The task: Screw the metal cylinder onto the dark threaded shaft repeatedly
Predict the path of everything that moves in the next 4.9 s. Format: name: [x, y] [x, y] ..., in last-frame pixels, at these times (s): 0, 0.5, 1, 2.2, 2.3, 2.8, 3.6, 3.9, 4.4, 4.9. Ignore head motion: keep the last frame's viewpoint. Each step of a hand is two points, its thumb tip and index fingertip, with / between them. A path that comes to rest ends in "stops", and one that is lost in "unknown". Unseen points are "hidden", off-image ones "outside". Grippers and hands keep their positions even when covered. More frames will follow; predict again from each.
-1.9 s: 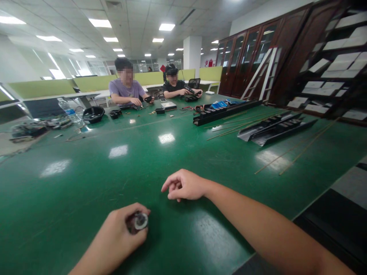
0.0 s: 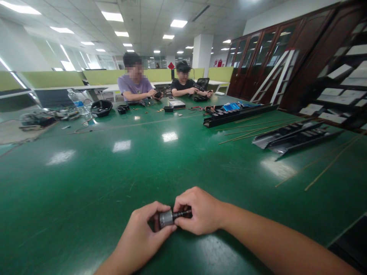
metal cylinder with dark threaded shaft: [173, 217] [173, 217] [173, 218] [171, 218] [170, 218] [170, 217] [169, 215] [169, 215] [168, 212] [166, 211]
left hand: [173, 227]/[170, 216] [173, 226]/[170, 216] [173, 226]/[169, 215] [169, 227]/[166, 213] [169, 226]/[167, 213] [169, 224]/[166, 211] [167, 223]/[165, 211] [167, 222]/[165, 210] [166, 220]/[163, 209] [165, 219]/[161, 207]
right hand: [178, 224]/[177, 218] [178, 223]/[178, 219] [179, 223]/[179, 219] [178, 224]/[178, 218] [176, 224]/[178, 218] [178, 222]/[178, 216] [178, 220]/[178, 214] [178, 219]/[178, 212] [179, 217]/[180, 211] [179, 215]/[180, 210]

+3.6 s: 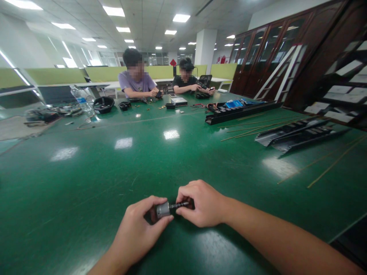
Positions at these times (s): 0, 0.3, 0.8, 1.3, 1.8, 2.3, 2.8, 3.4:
metal cylinder with dark threaded shaft: [170, 208] [170, 208] [169, 205] [168, 204] [167, 204] stops
left hand: [168, 215]/[167, 204] [169, 215]/[166, 204] [168, 213]/[165, 202] [166, 211]/[163, 201] [166, 212]/[162, 201] [164, 209]/[161, 198] stops
right hand: [179, 213]/[179, 207] [180, 212]/[179, 206] [180, 210]/[181, 204] [181, 208]/[182, 204] [181, 207]/[182, 202] [181, 206]/[182, 202] [182, 205]/[182, 200] [183, 203]/[183, 199]

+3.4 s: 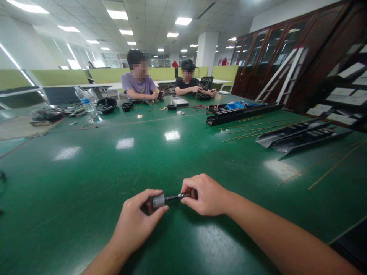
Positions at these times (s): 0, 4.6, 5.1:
right hand: [184, 202]/[184, 198] [172, 242]/[182, 236] [175, 262]/[185, 243]

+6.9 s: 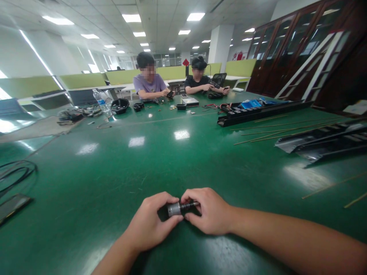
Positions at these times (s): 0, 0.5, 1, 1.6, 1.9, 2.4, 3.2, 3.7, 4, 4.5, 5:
left hand: [179, 217]/[179, 207] [180, 217]/[181, 209] [181, 213]/[180, 202] [182, 212]/[182, 200] [180, 213]/[181, 200] [180, 212]/[181, 199] [179, 212]/[181, 200] [179, 211]/[180, 199] [178, 212]/[180, 199] stops
right hand: [189, 218]/[184, 208] [189, 217]/[184, 209] [188, 212]/[185, 207] [188, 212]/[187, 208] [187, 213]/[188, 209] [188, 211]/[189, 208] [187, 214]/[189, 207] [187, 212]/[190, 207] [186, 212]/[190, 208] stops

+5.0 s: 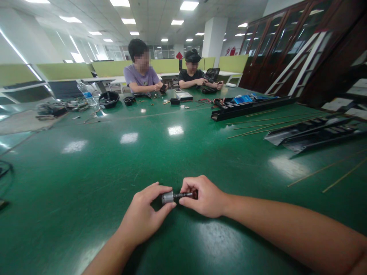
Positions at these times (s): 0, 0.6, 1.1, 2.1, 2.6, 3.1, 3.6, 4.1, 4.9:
left hand: [172, 203]/[172, 191] [172, 203]/[171, 191] [172, 203]/[171, 190] [170, 202]/[171, 189] [170, 200]/[170, 188] [169, 200]/[170, 188] [168, 200]/[168, 188] [166, 199]/[167, 187] [165, 197]/[166, 186]

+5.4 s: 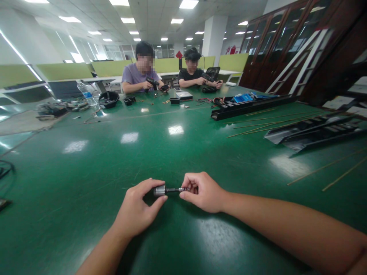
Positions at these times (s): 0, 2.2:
right hand: [181, 196]/[185, 194] [179, 214]/[183, 211]

